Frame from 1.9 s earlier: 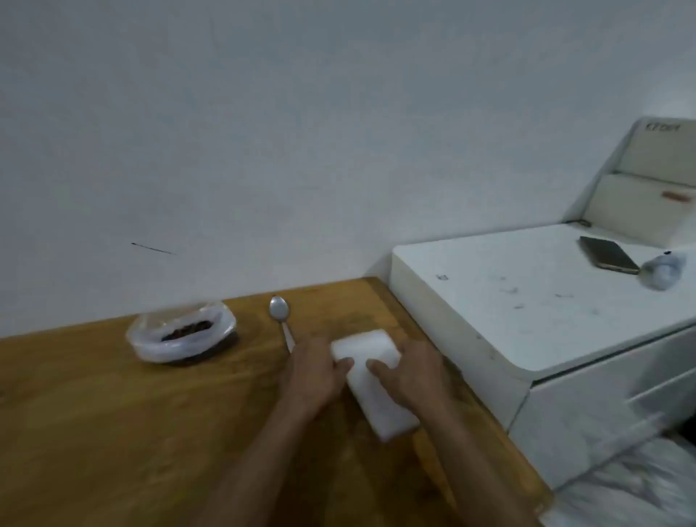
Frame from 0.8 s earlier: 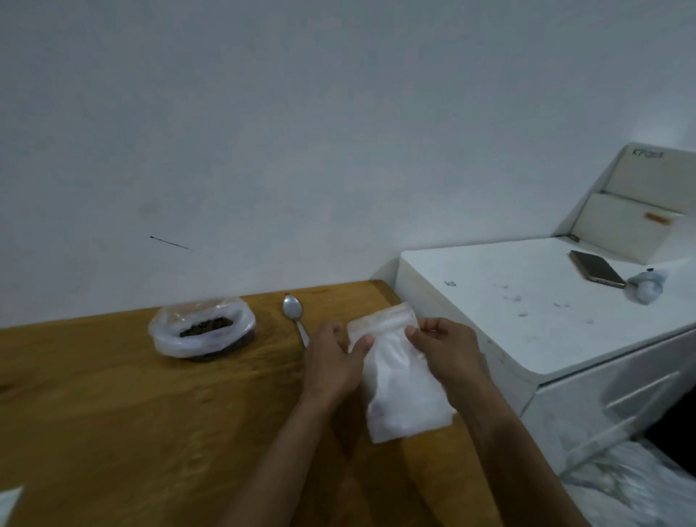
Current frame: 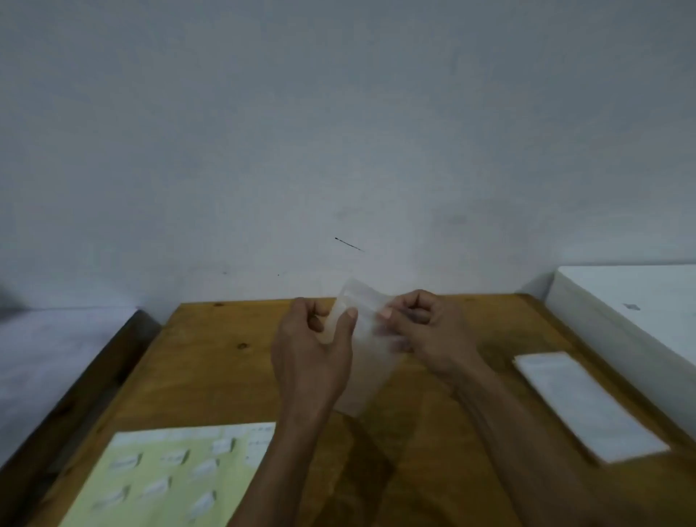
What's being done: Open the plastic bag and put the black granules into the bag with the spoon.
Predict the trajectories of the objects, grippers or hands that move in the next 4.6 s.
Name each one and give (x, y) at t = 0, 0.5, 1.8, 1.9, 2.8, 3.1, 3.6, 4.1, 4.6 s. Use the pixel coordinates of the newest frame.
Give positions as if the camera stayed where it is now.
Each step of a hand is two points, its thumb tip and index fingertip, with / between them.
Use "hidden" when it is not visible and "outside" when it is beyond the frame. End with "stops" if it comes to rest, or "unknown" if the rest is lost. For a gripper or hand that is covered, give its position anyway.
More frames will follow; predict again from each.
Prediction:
translucent zip bag: (361, 348) (355, 358) (392, 382) (389, 386) (362, 381) (351, 382) (351, 380) (347, 375) (335, 372)
metal spoon: (458, 327) (458, 327) (458, 327) (458, 327) (458, 327) (458, 327) (459, 327) (456, 326) (429, 300)
left hand: (353, 305)/(330, 309) (357, 295)/(347, 332) (384, 356)/(382, 380) (379, 351)/(375, 376) (411, 410)/(379, 315) (401, 399)/(373, 332) (406, 388)/(366, 326) (390, 377)/(364, 320) (375, 370)/(355, 321)
right hand: (381, 312)/(389, 315) (360, 322)/(348, 320) (416, 342)/(421, 354) (410, 349)/(411, 344) (373, 361)/(371, 324) (378, 364)/(368, 332) (462, 330)/(471, 329) (478, 330)/(477, 341) (444, 286)/(435, 295)

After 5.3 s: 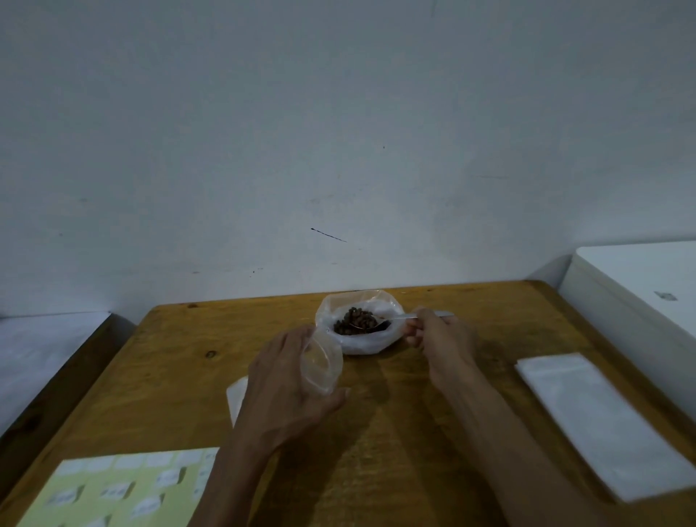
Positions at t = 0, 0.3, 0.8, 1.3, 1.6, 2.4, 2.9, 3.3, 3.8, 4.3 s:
translucent zip bag: (289, 386) (297, 380) (310, 377) (303, 372) (299, 373) (306, 385) (296, 380) (299, 381) (308, 388) (306, 385)
metal spoon: (400, 317) (417, 311) (420, 326) (410, 313) (398, 319) (389, 316) (397, 322) (401, 323) (399, 320) (428, 311)
left hand: (353, 392)/(315, 322) (364, 378)/(321, 317) (377, 369)/(333, 307) (367, 368)/(320, 310) (365, 369)/(321, 311) (369, 368)/(322, 316) (359, 366)/(308, 317) (362, 371)/(313, 318) (372, 370)/(321, 317) (368, 366)/(316, 318)
right hand: (418, 311)/(410, 320) (439, 301)/(432, 310) (443, 313)/(431, 320) (419, 304)/(410, 306) (408, 312)/(396, 332) (401, 298)/(392, 320) (408, 311)/(397, 324) (422, 314)/(412, 325) (415, 301)/(406, 318) (443, 298)/(434, 310)

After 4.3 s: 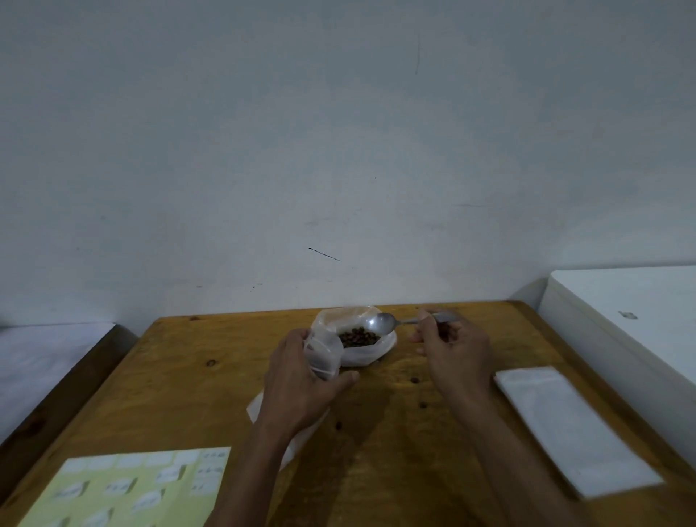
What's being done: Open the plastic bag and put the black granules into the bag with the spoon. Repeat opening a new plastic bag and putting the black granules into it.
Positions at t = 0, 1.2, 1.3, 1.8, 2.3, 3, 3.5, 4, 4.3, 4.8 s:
translucent zip bag: (300, 389) (306, 348) (305, 349) (315, 369) (326, 373) (312, 406) outside outside (274, 500) (274, 500)
metal spoon: (411, 321) hidden hidden hidden hidden hidden (391, 339) stops
left hand: (358, 372)/(312, 328) (269, 315)/(280, 301) (267, 307)/(277, 298) (275, 306)/(290, 314) (311, 328)/(319, 325) (297, 341)/(303, 352) (243, 449)/(227, 469) (258, 433)/(239, 407) (288, 398)/(265, 373) (452, 371)/(438, 358)
right hand: (426, 310)/(417, 321) (347, 300)/(344, 299) (353, 295)/(349, 301) (337, 325)/(339, 317) (337, 329)/(336, 326) (345, 339)/(340, 348) (286, 453)/(293, 457) (290, 446)/(306, 432) (303, 411)/(320, 386) (486, 360)/(487, 357)

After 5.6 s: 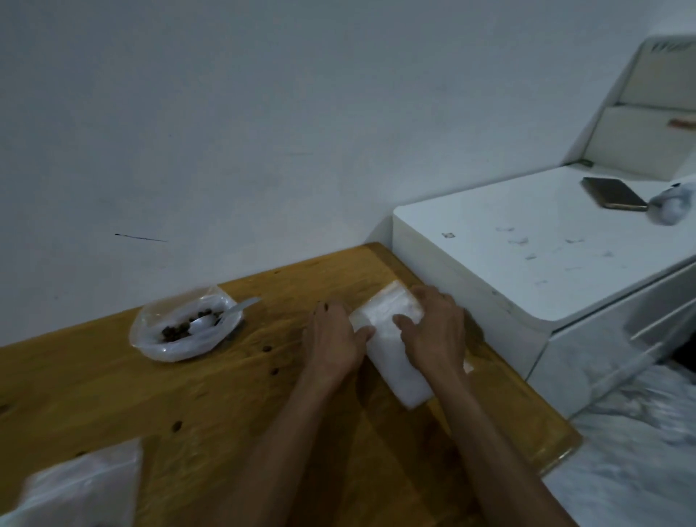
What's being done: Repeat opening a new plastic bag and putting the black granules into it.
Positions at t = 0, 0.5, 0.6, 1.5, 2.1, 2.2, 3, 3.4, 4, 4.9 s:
translucent zip bag: (394, 342) (299, 356) (251, 379) outside (33, 392) (40, 392) (25, 402) (5, 385) (38, 382) (68, 380)
left hand: (373, 323)/(347, 307) (275, 292)/(280, 313) (248, 306)/(248, 330) (46, 346)/(74, 366) (78, 347)/(92, 383) (79, 350)/(87, 386) (144, 430)/(94, 309) (116, 399)/(82, 315) (132, 367)/(100, 320) (150, 366)/(116, 323)
right hand: (396, 312)/(415, 289) (323, 301)/(326, 292) (294, 308)/(298, 293) (72, 362)/(60, 360) (110, 347)/(109, 361) (114, 346)/(111, 362) (128, 369)/(90, 350) (144, 323)/(140, 325) (236, 309)/(242, 298) (224, 302)/(214, 308)

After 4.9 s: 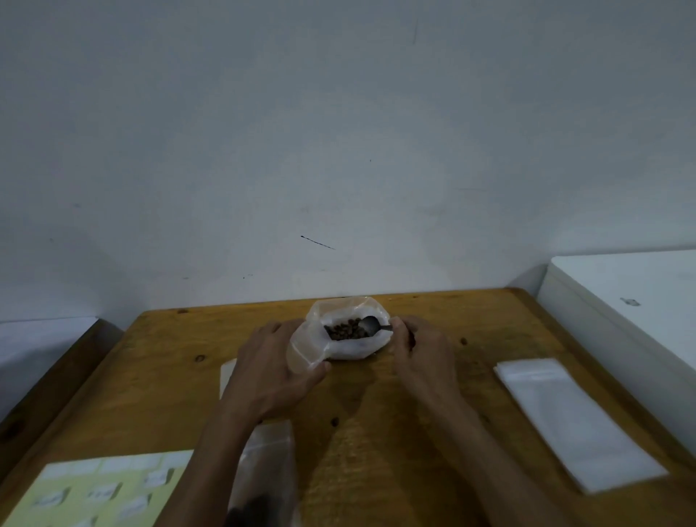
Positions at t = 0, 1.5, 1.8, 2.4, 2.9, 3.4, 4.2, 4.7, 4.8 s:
translucent zip bag: (288, 356) (284, 349) (285, 347) (300, 332) (287, 327) (281, 332) (302, 333) (293, 328) (292, 327)
metal spoon: (388, 327) (378, 336) (383, 324) (368, 278) (375, 336) (379, 319) (402, 301) (377, 339) (376, 338)
left hand: (331, 361)/(305, 313) (326, 343)/(290, 306) (328, 341)/(291, 300) (350, 313)/(304, 278) (330, 317)/(281, 275) (326, 333)/(289, 285) (345, 333)/(308, 286) (339, 322)/(287, 274) (343, 319)/(285, 271)
right hand: (397, 319)/(384, 322) (392, 328)/(378, 333) (410, 317)/(398, 320) (391, 269)/(375, 271) (389, 322)/(375, 341) (403, 314)/(390, 323) (435, 296)/(416, 298) (382, 327)/(390, 322) (366, 315)/(377, 306)

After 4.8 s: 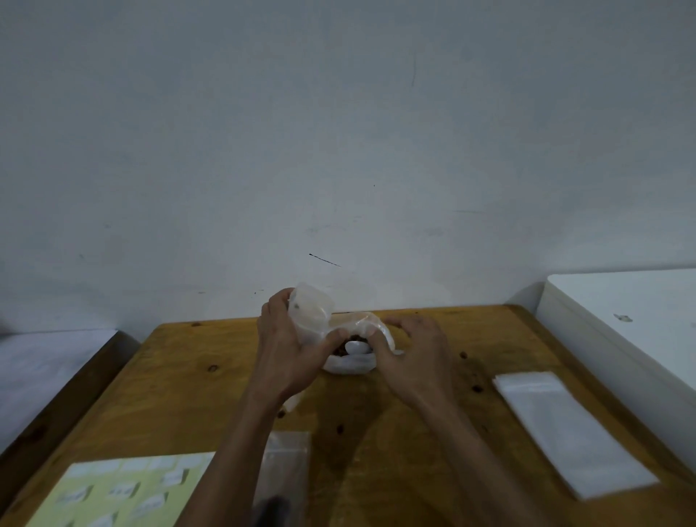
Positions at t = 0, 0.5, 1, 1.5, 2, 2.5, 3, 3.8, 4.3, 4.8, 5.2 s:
translucent zip bag: (301, 335) (323, 333) (338, 364) (338, 363) (357, 450) (351, 503) (349, 510) (326, 477) stops
translucent zip bag: (569, 431) (569, 431) (569, 431) (569, 431) (569, 431) (569, 431) (569, 431) (569, 431) (556, 418) (589, 423) (549, 392)
left hand: (347, 328)/(295, 284) (304, 303)/(297, 299) (319, 319)/(327, 322) (322, 320)/(325, 334) (327, 382)/(322, 392) (320, 427)/(316, 430) (319, 416)/(308, 421) (526, 398)/(513, 392) (541, 408)/(515, 367) (558, 369)/(553, 349) (512, 336)/(512, 339)
right hand: (369, 325)/(379, 317) (355, 292)/(354, 299) (340, 318)/(339, 318) (358, 321)/(354, 329) (376, 379)/(382, 391) (367, 435)/(378, 435) (358, 436)/(374, 412) (545, 397)/(576, 386) (547, 410)/(583, 389) (586, 381)/(620, 354) (565, 340)/(563, 343)

